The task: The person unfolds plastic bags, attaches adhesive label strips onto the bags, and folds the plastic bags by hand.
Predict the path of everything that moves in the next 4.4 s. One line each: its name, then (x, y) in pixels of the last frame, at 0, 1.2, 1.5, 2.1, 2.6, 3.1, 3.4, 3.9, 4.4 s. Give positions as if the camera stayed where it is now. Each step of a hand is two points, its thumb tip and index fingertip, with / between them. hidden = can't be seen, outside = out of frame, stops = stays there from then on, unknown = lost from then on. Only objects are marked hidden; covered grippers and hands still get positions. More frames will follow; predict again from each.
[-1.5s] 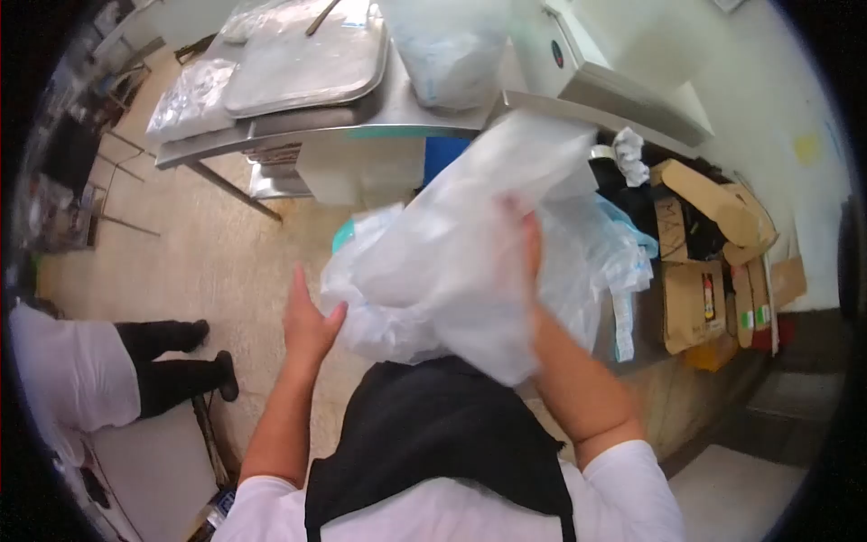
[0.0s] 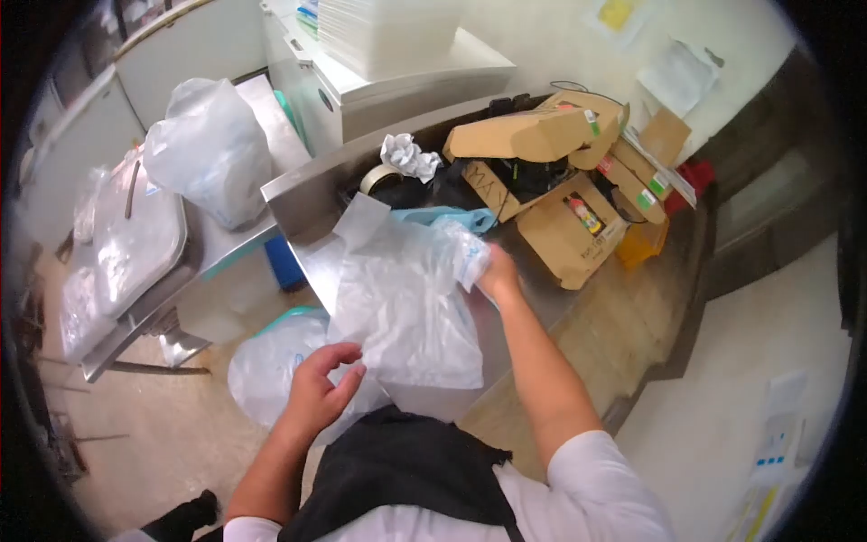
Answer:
light blue label backing strip: (454, 233) (421, 277) (408, 272) (399, 273) (406, 268) (411, 258) (429, 244) (467, 244) (434, 268)
small printed adhesive label: hidden (429, 287) (421, 296) (415, 304) (425, 302) (432, 302) (430, 330) (462, 301) hidden
left hand: (361, 372)/(356, 353) (411, 268)/(415, 282) (413, 275)/(416, 292) (416, 284)/(412, 304) (427, 281)/(423, 301) (434, 270)/(429, 292) (438, 245)/(436, 267) (482, 229)/(486, 246) (422, 305)/(413, 311)
right hand: (471, 260)/(478, 255) (455, 356)/(453, 344) (442, 311)/(440, 286) (434, 312)/(431, 297) (442, 308)/(445, 299) (451, 314)/(454, 306) (426, 357)/(431, 351) (414, 340)/(421, 337) (411, 335)/(416, 307)

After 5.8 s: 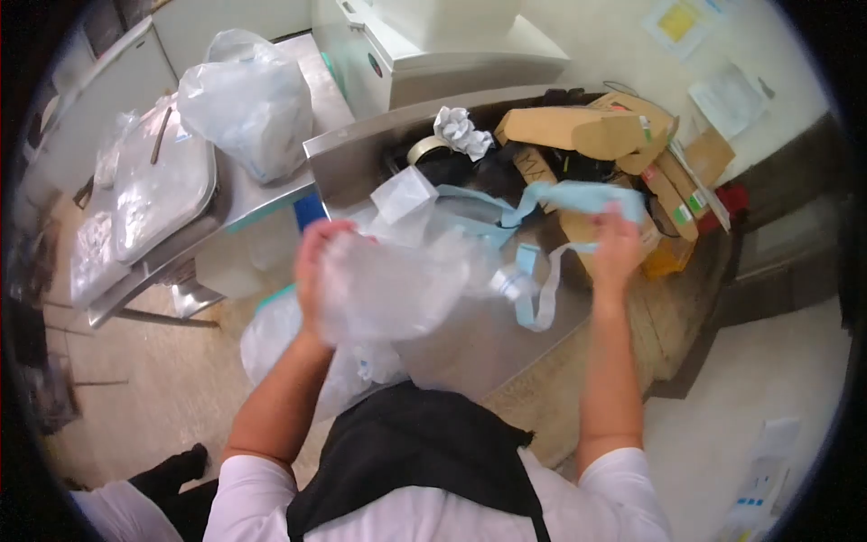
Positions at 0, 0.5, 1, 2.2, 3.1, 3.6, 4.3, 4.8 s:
translucent white plastic bag: (393, 282) (345, 255) (404, 325) (329, 348) stops
light blue label backing strip: (562, 206) (523, 243) (523, 243) (523, 243) (496, 247) (489, 239) (443, 381) (484, 226)
left hand: (334, 246)/(345, 223) (251, 181)/(268, 144) (294, 322)/(265, 262) (291, 379)/(280, 375) (297, 356)/(291, 345) (340, 350)/(332, 338) (454, 313)/(439, 238) (435, 254)/(451, 254)
right hand: (609, 208)/(600, 220) (523, 246)/(512, 216) (427, 268)/(424, 240) (415, 272)/(415, 253) (482, 318)/(483, 310) (489, 287)/(500, 271) (380, 471)/(365, 461) (500, 339)/(503, 298)

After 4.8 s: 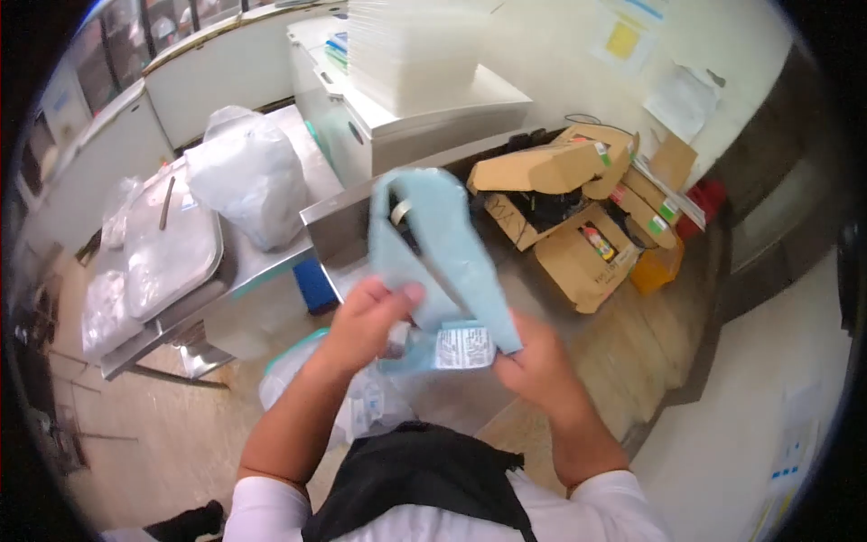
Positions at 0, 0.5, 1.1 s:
light blue label backing strip: (440, 264) (465, 349) outside
left hand: (415, 294)/(429, 293) (412, 421)/(391, 337) outside/(374, 525)
right hand: (482, 360)/(478, 325) (450, 363)/(452, 335) outside/(377, 541)

